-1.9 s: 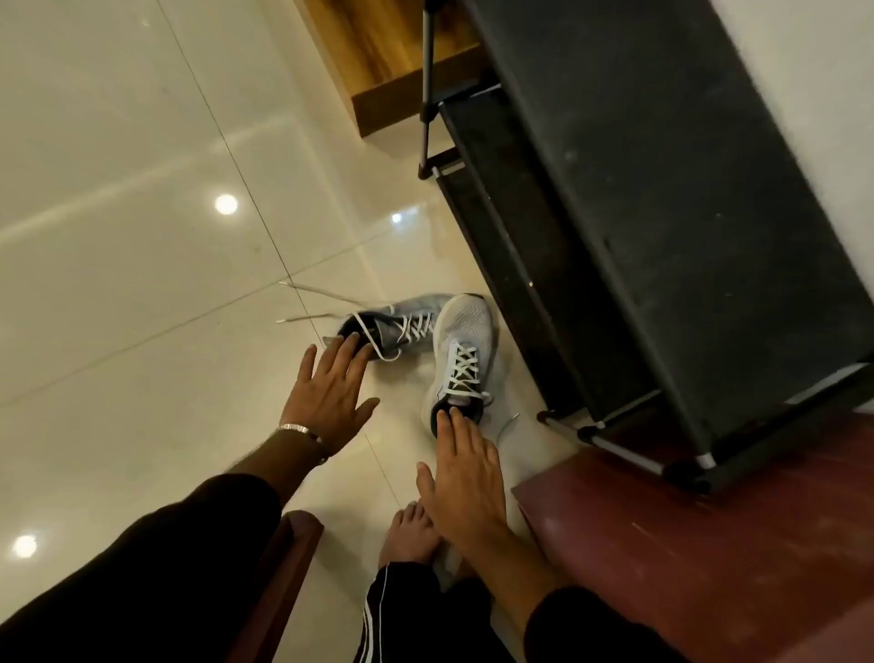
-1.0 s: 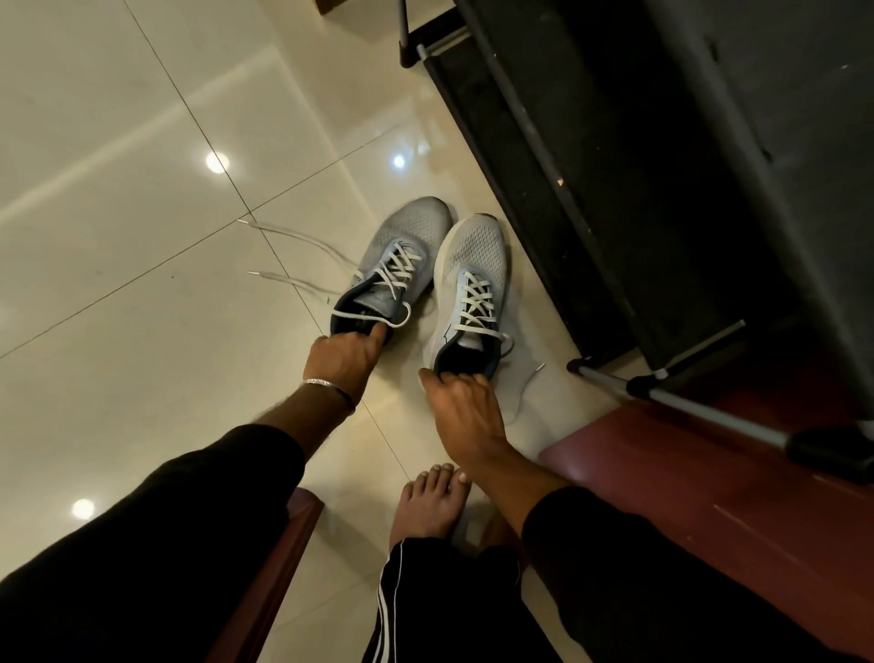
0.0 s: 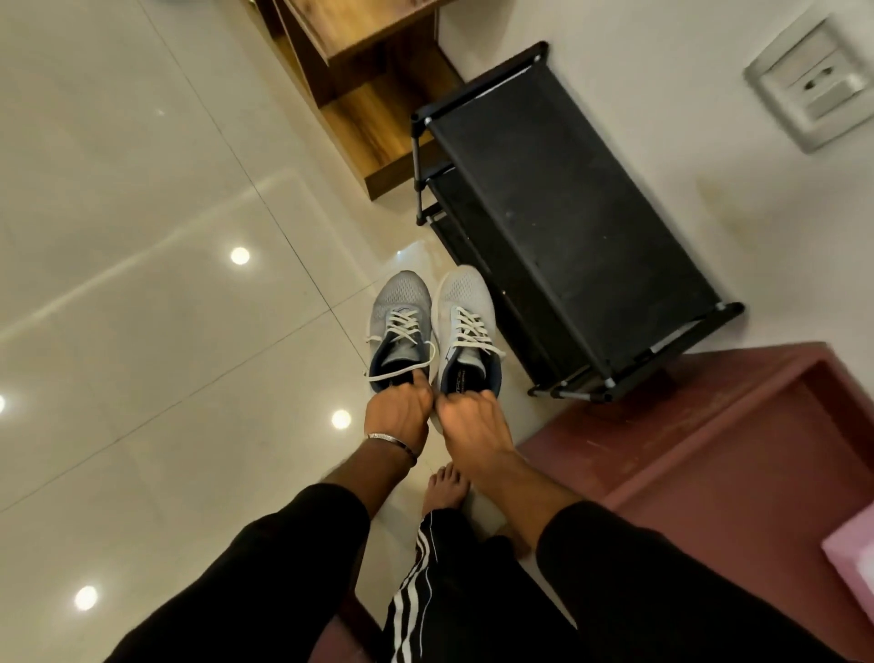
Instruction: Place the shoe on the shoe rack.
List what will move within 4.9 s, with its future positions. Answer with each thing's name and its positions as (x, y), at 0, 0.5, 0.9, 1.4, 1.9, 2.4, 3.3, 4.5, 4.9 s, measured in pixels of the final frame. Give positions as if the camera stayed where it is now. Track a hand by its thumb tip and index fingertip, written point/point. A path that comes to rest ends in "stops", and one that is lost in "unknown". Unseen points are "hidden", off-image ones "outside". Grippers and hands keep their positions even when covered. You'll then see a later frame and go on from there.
grey sneaker with white laces: (400, 332) (538, 327) (816, 461) (866, 579) (759, 537) (749, 527) (722, 541) (721, 549) (721, 549)
grey sneaker with white laces: (467, 332) (662, 357) outside outside (843, 624) (850, 626) (795, 639) outside outside
left hand: (406, 406)/(413, 367) (517, 438)/(534, 388) (756, 589)/(793, 513) outside/(827, 617) (695, 604)/(737, 571) (690, 610)/(730, 571) (672, 614)/(715, 603) outside outside
right hand: (455, 421)/(439, 399) (585, 487)/(565, 424) outside/(776, 626) outside outside/(696, 632) (690, 639)/(725, 622) (680, 634)/(726, 634) outside outside

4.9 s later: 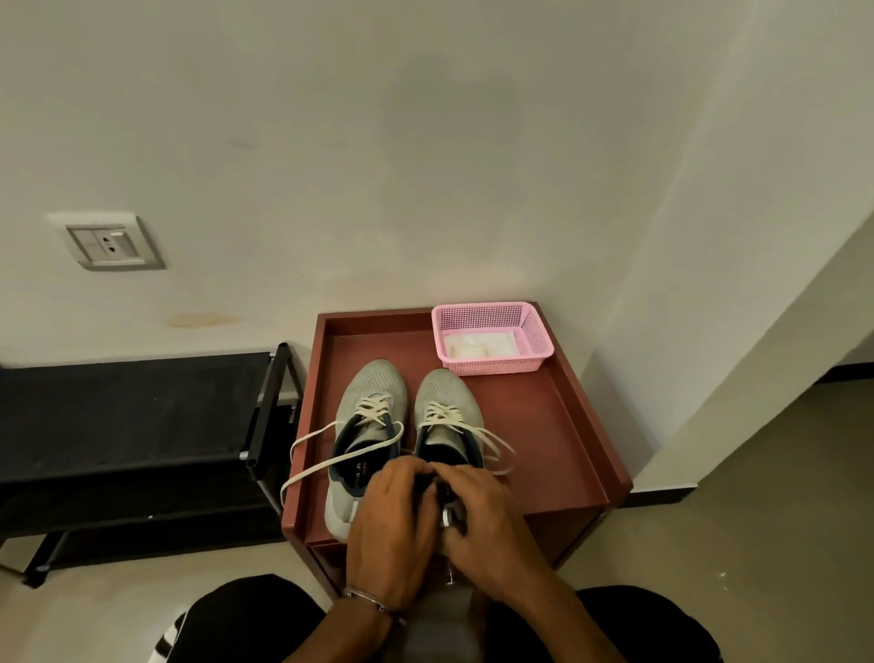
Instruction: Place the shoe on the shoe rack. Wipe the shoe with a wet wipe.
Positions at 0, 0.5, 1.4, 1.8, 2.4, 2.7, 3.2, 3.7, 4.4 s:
grey sneaker with white laces: (449, 435) (433, 413) (436, 410) (446, 420) (449, 437) (453, 442) (457, 462) (455, 464) (468, 459)
folded white wet wipe: (467, 350) (467, 350) (464, 347) (466, 335) (504, 390) (502, 464) (525, 410) stops
left hand: (434, 485)/(439, 475) (459, 431)/(462, 427) (452, 429)/(450, 416) (452, 450)/(455, 426) (451, 449)/(449, 422) (451, 434)/(447, 431) (491, 395)/(497, 397) (488, 410)/(490, 413) (485, 399)/(481, 410)
right hand: (445, 513)/(426, 464) (482, 345)/(478, 339) (466, 352)/(480, 341) (475, 339)/(474, 333) (502, 404)/(503, 388) (501, 467)/(496, 453) (519, 409)/(511, 391) (519, 411)/(509, 404) (522, 408)/(525, 398)

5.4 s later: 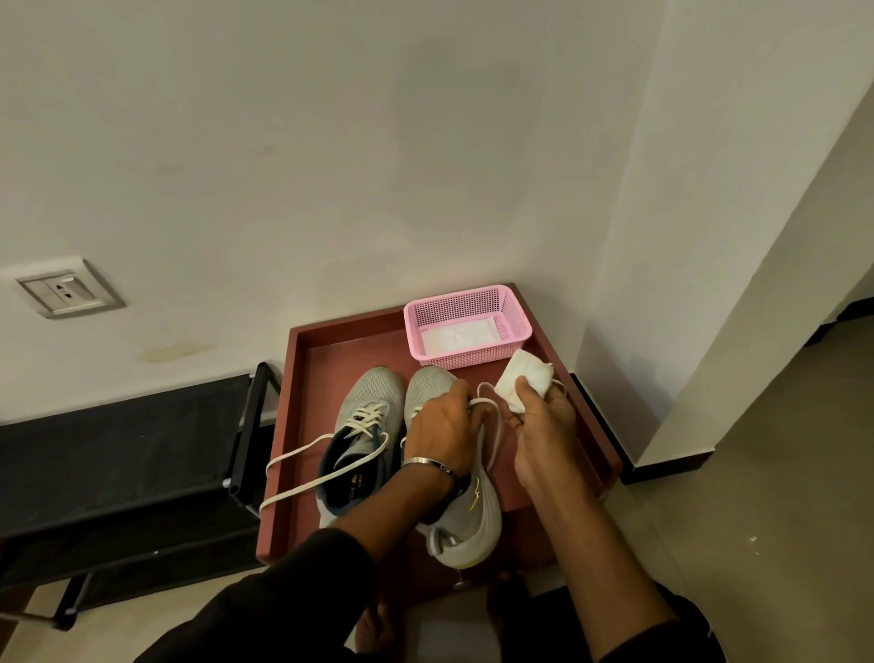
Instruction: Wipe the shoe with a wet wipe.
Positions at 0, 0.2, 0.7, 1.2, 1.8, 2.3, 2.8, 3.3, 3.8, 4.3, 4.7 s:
grey sneaker with white laces: (459, 472) (460, 471) (451, 460) (451, 460) (449, 447) (470, 451) (442, 442) (450, 444) (453, 432) (456, 434) (457, 439)
folded white wet wipe: (523, 379) (524, 377) (508, 401) (494, 412) (504, 418) (523, 406) (475, 416) (465, 418) (445, 454) (421, 469) (396, 505)
left hand: (482, 396)/(469, 402) (489, 391)/(474, 403) (315, 333)/(327, 362) (300, 396)/(301, 414) (501, 548)/(483, 541) (453, 484)/(453, 476) (395, 455)/(398, 444) (407, 425)/(415, 449) (412, 420)/(407, 447) (412, 423)/(397, 453) (414, 425)/(398, 454)
right hand: (518, 380)/(527, 371) (520, 379)/(527, 370) (503, 404)/(509, 393) (491, 418)/(492, 409) (501, 427)/(504, 417) (519, 409)/(520, 396) (477, 421)/(470, 405) (465, 427)/(455, 407) (466, 456)/(439, 447) (431, 482)/(416, 460) (422, 512)/(402, 503)

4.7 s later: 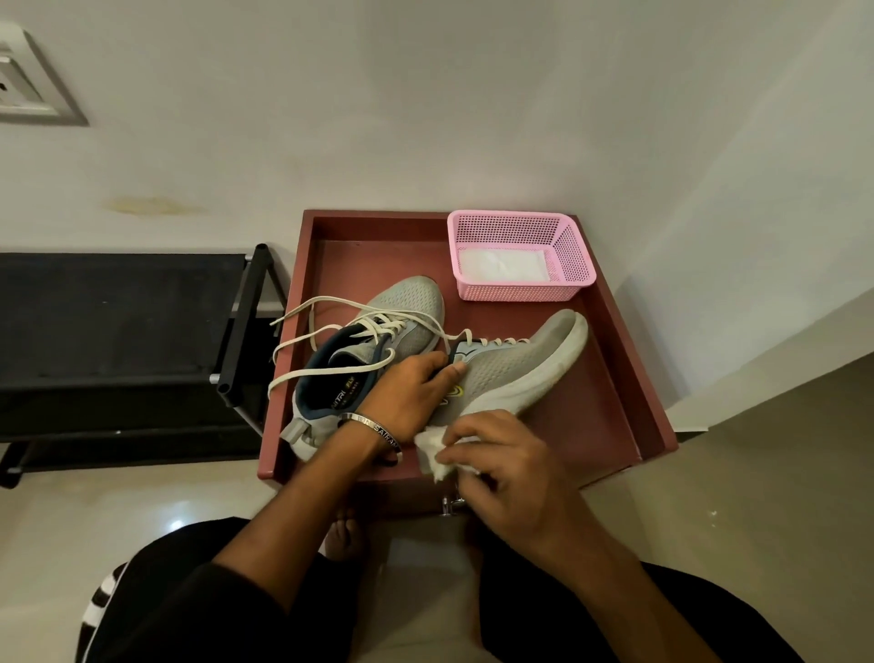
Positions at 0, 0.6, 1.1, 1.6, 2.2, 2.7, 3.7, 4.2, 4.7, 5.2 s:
folded white wet wipe: (437, 451) (482, 406) (520, 374) (494, 399) (502, 392) (466, 406) (465, 395) (470, 376) (519, 364) (522, 363)
left hand: (464, 362)/(440, 390) (464, 362)/(440, 389) (471, 362)/(447, 388) (469, 360)/(442, 386) (467, 360)/(443, 381) (472, 362)/(462, 384) (473, 337)/(472, 377) (468, 319)/(484, 374) (463, 317)/(479, 378) (482, 349)/(483, 381)
right hand: (467, 464)/(446, 451) (516, 415)/(501, 402) (533, 392)/(524, 373) (518, 407)/(506, 393) (517, 403)/(509, 387) (466, 410)/(457, 401) (478, 401)/(466, 391) (504, 388)/(495, 370) (535, 375)/(525, 362) (518, 381)/(510, 362)

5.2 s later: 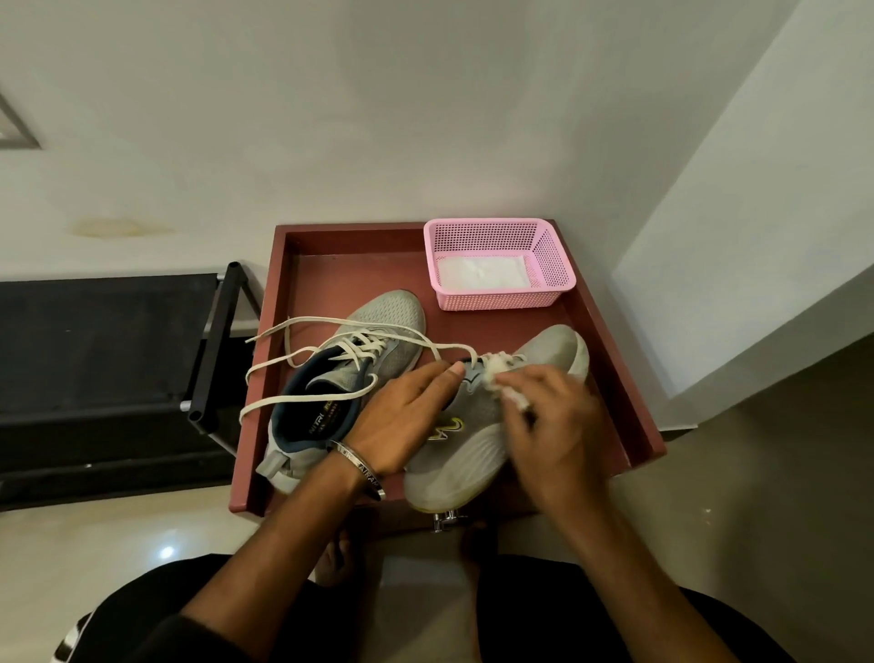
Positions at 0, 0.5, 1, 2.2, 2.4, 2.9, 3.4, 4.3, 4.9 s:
grey sneaker with white laces: (483, 413) (493, 415) (489, 411) (484, 402) (480, 395) (484, 402) (488, 406) stops
folded white wet wipe: (503, 375) (479, 376) (518, 367) (550, 363) (488, 407) (557, 363) (559, 366) (571, 347) (580, 335)
left hand: (458, 364)/(463, 396) (480, 417)/(476, 395) (464, 420)/(473, 384) (453, 390)/(449, 374) (448, 390)/(447, 375) (464, 389)/(458, 373) (483, 372)/(459, 364) (482, 369)/(460, 358) (489, 374)/(467, 358)
right hand: (499, 394)/(490, 374) (495, 394)/(475, 388) (542, 381)/(528, 368) (564, 388)/(546, 374) (530, 416)/(503, 405) (568, 379)/(557, 365) (573, 377)/(566, 358) (577, 366)/(565, 350) (587, 346)/(578, 328)

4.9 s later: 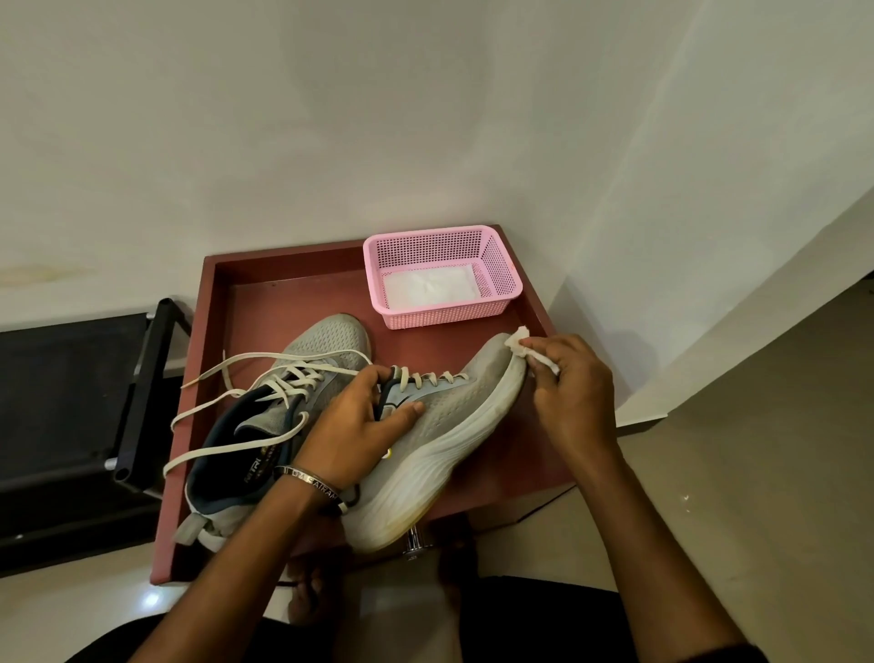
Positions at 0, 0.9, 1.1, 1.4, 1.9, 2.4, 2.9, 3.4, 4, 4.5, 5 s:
grey sneaker with white laces: (436, 433) (425, 431) (424, 422) (429, 416) (427, 431) (423, 423) (425, 419) (421, 417) (419, 413) (416, 417) (425, 417)
folded white wet wipe: (524, 347) (410, 402) (398, 412) (382, 423) (432, 383) (407, 418) (383, 440) (390, 436) (332, 477) (319, 497) (359, 515)
left hand: (426, 401)/(408, 383) (388, 376)/(394, 398) (377, 378)/(385, 392) (380, 377)/(389, 388) (384, 370)/(398, 398) (383, 358)/(392, 374) (364, 359)/(410, 383) (360, 364)/(409, 384) (360, 366)/(408, 387) (362, 363)/(407, 391) (394, 410)/(413, 384)
right hand: (532, 358)/(522, 339) (421, 426)/(403, 410) (435, 417)/(418, 406) (396, 435)/(379, 420) (453, 394)/(437, 377) (416, 436)/(401, 419) (398, 449)/(384, 439) (399, 458)/(386, 429) (341, 487)/(334, 472) (327, 504)/(331, 498) (381, 523)/(364, 525)

